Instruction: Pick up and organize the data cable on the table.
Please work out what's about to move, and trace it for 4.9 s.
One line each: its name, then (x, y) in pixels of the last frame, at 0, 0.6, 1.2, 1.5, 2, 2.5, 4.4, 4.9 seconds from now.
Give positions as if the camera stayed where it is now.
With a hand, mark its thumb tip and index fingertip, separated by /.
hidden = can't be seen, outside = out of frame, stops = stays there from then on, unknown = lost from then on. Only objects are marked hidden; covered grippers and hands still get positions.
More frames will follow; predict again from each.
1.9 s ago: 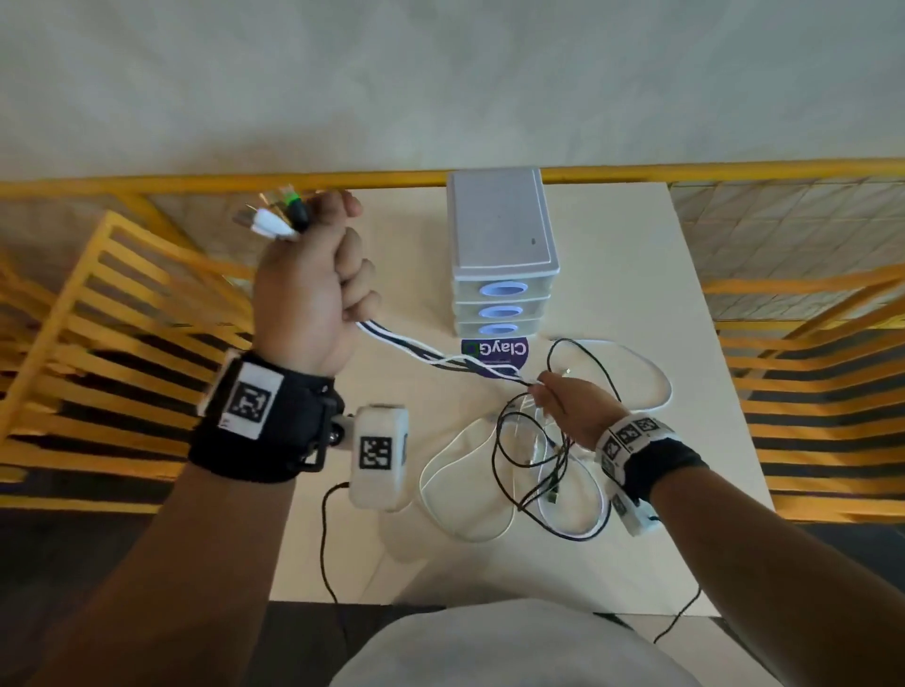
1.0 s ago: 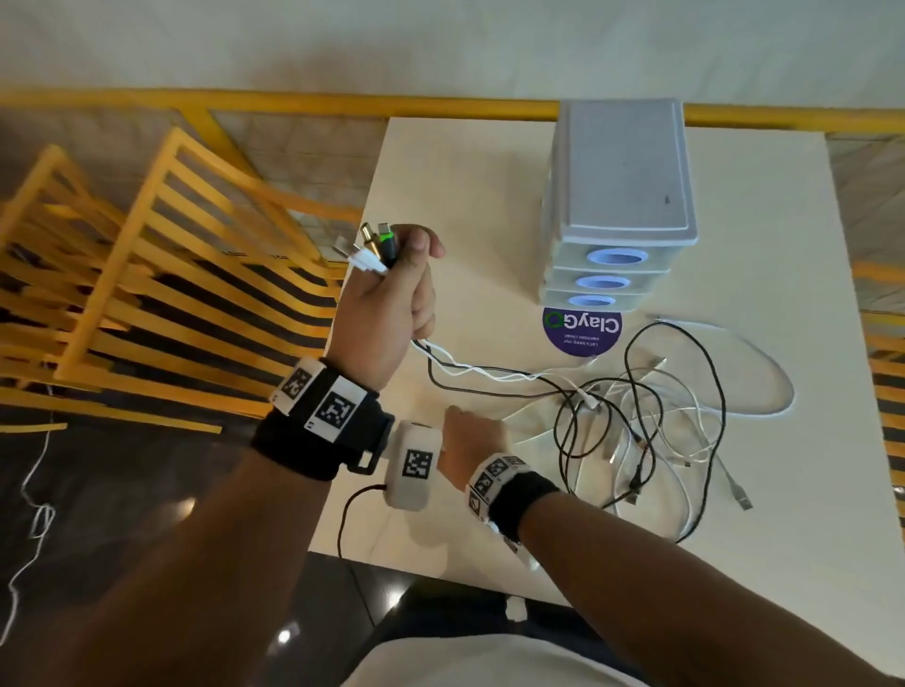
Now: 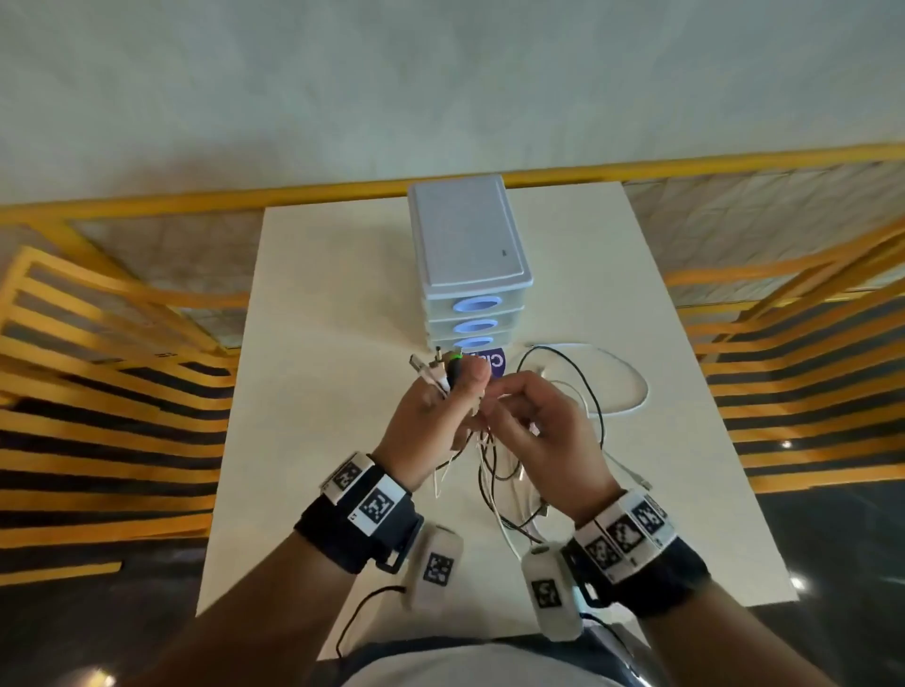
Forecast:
bunch of black and white data cables: (488, 432) (488, 397) (477, 388) (474, 383) (487, 385) (553, 440) hidden (527, 425)
left hand: (490, 360)/(480, 398) (359, 205)/(391, 261) (162, 62)/(235, 148) (78, 50)/(164, 117) (223, 104)/(267, 168) (531, 370)/(541, 341) unknown
right hand: (486, 404)/(487, 401) (502, 411)/(493, 428) (534, 414)/(528, 439) (549, 437)/(551, 455) (581, 386)/(567, 405) (539, 378)/(535, 401) unknown

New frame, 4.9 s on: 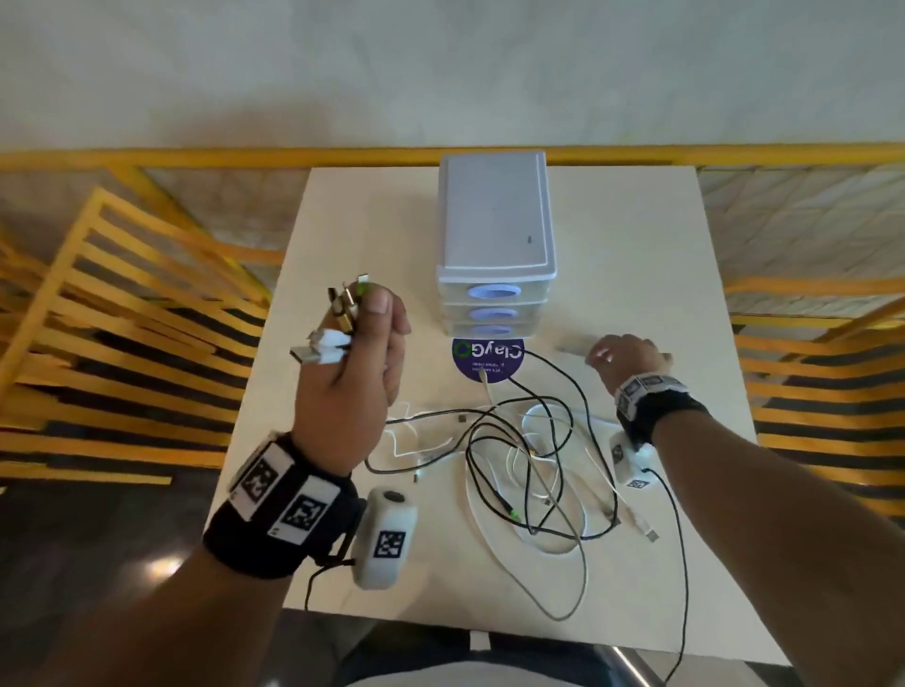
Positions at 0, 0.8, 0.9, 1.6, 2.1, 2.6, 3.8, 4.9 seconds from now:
bunch of black and white data cables: (488, 439) (490, 489) (484, 498) (464, 463) (460, 453) (511, 466) (469, 436) (488, 449)
left hand: (374, 289)/(397, 334) (514, 325)/(529, 332) (509, 323)/(523, 355) (241, 147)/(289, 224) (47, 63)/(107, 144) (542, 334)/(537, 349) (237, 135)/(274, 191) (423, 281)/(417, 305)
right hand: (593, 355)/(593, 357) (502, 402)/(501, 409) (497, 396)/(497, 413) (540, 414)/(546, 449) (591, 428)/(602, 456) (584, 382)/(581, 419) (585, 417)/(587, 444) (644, 460)/(657, 464)

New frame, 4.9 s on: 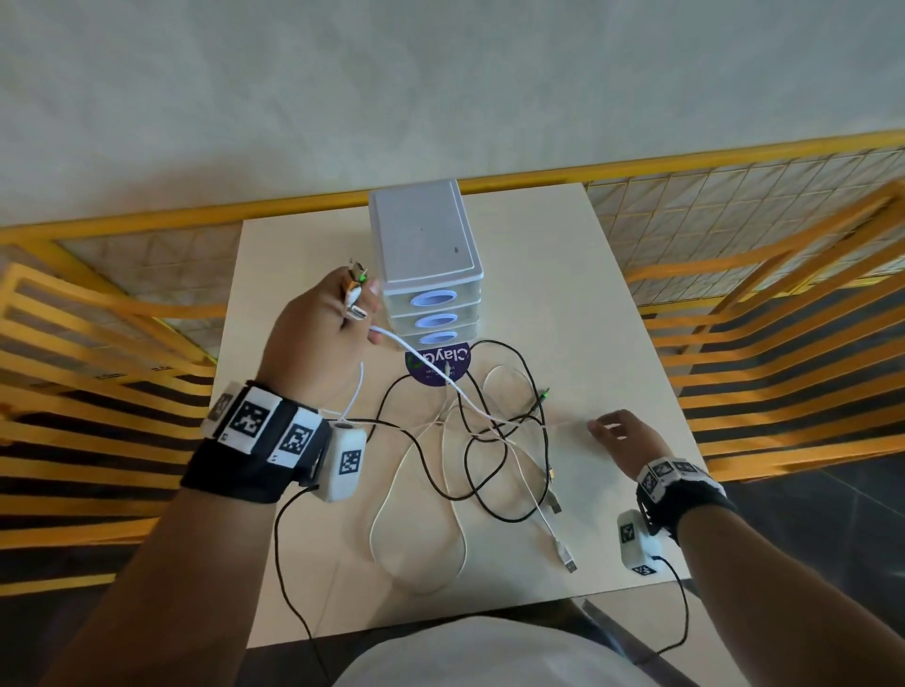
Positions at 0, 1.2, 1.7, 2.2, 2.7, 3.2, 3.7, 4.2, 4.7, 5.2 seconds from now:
bunch of black and white data cables: (452, 432) (457, 429) (440, 428) (434, 434) (429, 434) (398, 417) (413, 440) (432, 433) (440, 422) (425, 408)
left hand: (372, 280)/(370, 303) (292, 255)/(309, 277) (324, 284)/(336, 311) (341, 319)/(350, 347) (284, 287)/(302, 319) (323, 312)/(332, 343) (337, 333)/(343, 362) (352, 337)/(358, 363) (385, 309)/(390, 338) (372, 244)/(385, 278)
right hand: (588, 423)/(600, 427) (638, 460)/(636, 479) (580, 455)/(569, 442) (531, 388)/(554, 416) (593, 377)/(609, 382) (463, 384)/(439, 366) (448, 368)/(447, 364) (501, 300)/(495, 300) (504, 280)/(487, 282) (445, 277)/(461, 268)

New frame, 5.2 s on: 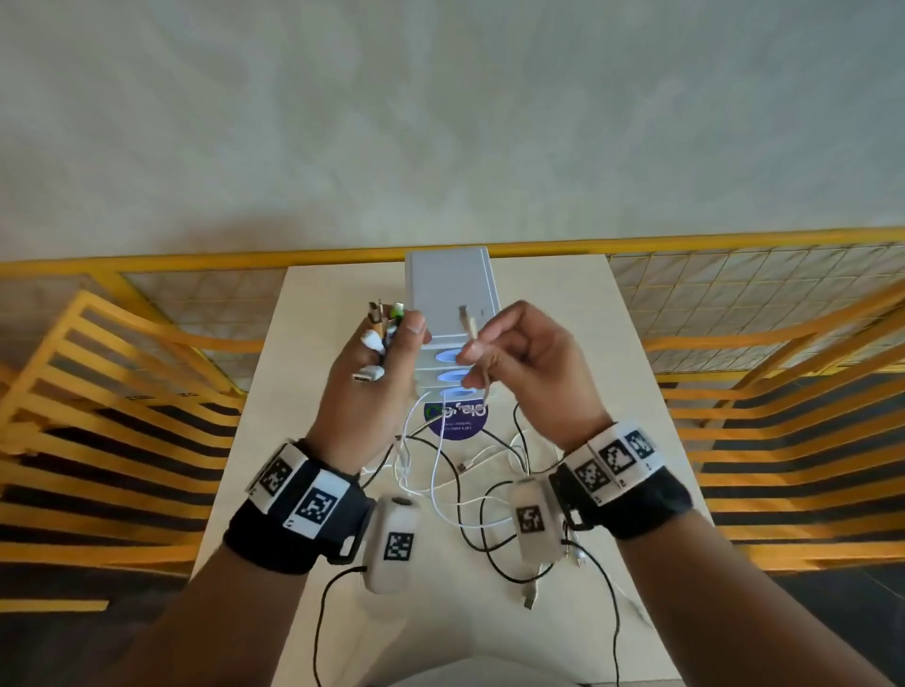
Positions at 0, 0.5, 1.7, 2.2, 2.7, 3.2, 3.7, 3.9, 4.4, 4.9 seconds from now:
bunch of black and white data cables: (445, 467) (429, 474) (395, 428) (445, 473) (489, 496) (467, 491) (474, 489) (472, 492) (475, 509) (476, 511)
left hand: (413, 315)/(420, 343) (419, 317)/(430, 361) (140, 150)/(186, 217) (396, 299)/(404, 329) (489, 402)/(477, 396) (381, 328)/(379, 334) (342, 285)/(335, 310) (371, 292)/(364, 310) (357, 309)/(356, 328) (404, 387)/(391, 408)
right hand: (474, 347)/(489, 339) (435, 372)/(449, 372) (483, 439)/(485, 466) (488, 406)/(488, 439) (495, 416)/(494, 441) (540, 435)/(550, 462) (560, 441)/(567, 469) (557, 406)/(557, 440) (598, 406)/(609, 452) (549, 502)/(554, 511)

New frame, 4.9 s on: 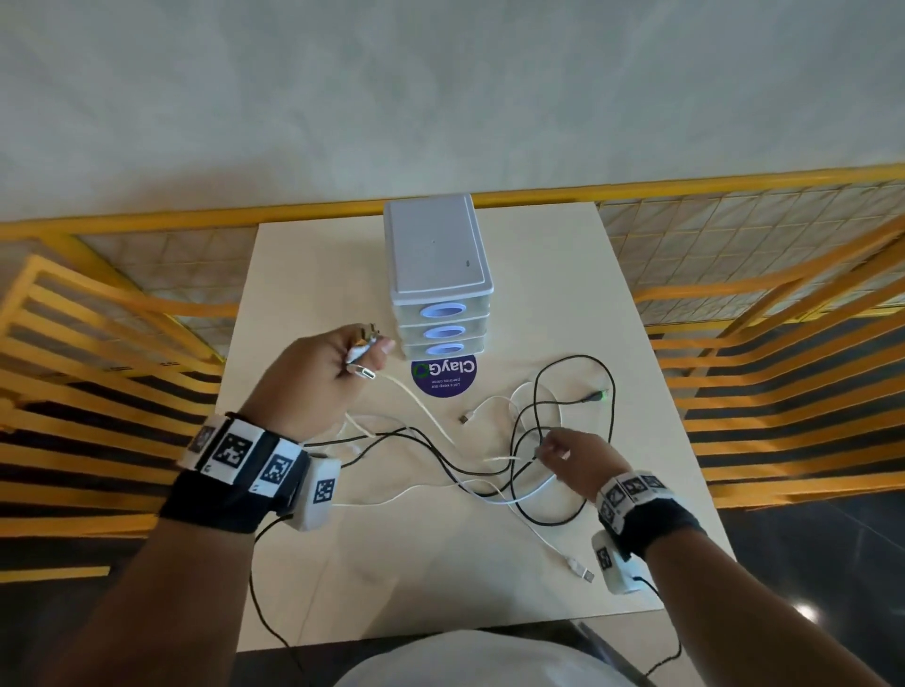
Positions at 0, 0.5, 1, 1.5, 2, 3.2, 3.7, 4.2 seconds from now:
bunch of black and white data cables: (467, 465) (451, 478) (436, 453) (418, 418) (406, 423) (453, 439) (475, 447) (457, 447)
left hand: (387, 341)/(374, 365) (424, 390)/(403, 405) (364, 307)/(365, 354) (398, 245)/(411, 299) (282, 200)/(323, 235) (266, 178)/(300, 224) (386, 213)/(401, 262) (421, 234)/(431, 281)
right hand: (540, 453)/(545, 461) (470, 415)/(470, 403) (470, 326)/(475, 320) (414, 289)/(417, 291) (408, 360)/(403, 393) (594, 409)/(588, 433) (537, 386)/(533, 362) (411, 364)/(430, 393)

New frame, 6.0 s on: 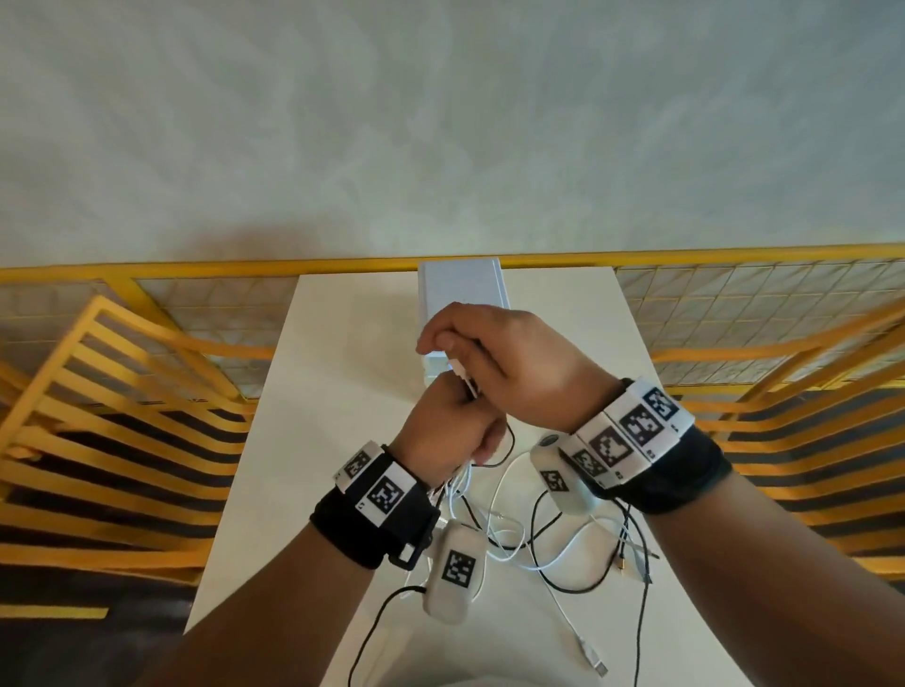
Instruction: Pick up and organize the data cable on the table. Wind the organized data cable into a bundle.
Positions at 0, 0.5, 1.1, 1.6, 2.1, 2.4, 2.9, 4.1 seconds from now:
bunch of black and white data cables: (474, 496) (487, 501) (474, 465) (463, 440) (470, 422) (477, 410) (497, 435) (509, 461)
right hand: (453, 329)/(426, 337) (436, 343)/(417, 348) (475, 306)/(470, 250) (435, 395)/(447, 430) (470, 436)/(481, 451) (496, 431)/(501, 438) (534, 440)/(551, 464) (489, 409)/(474, 451)

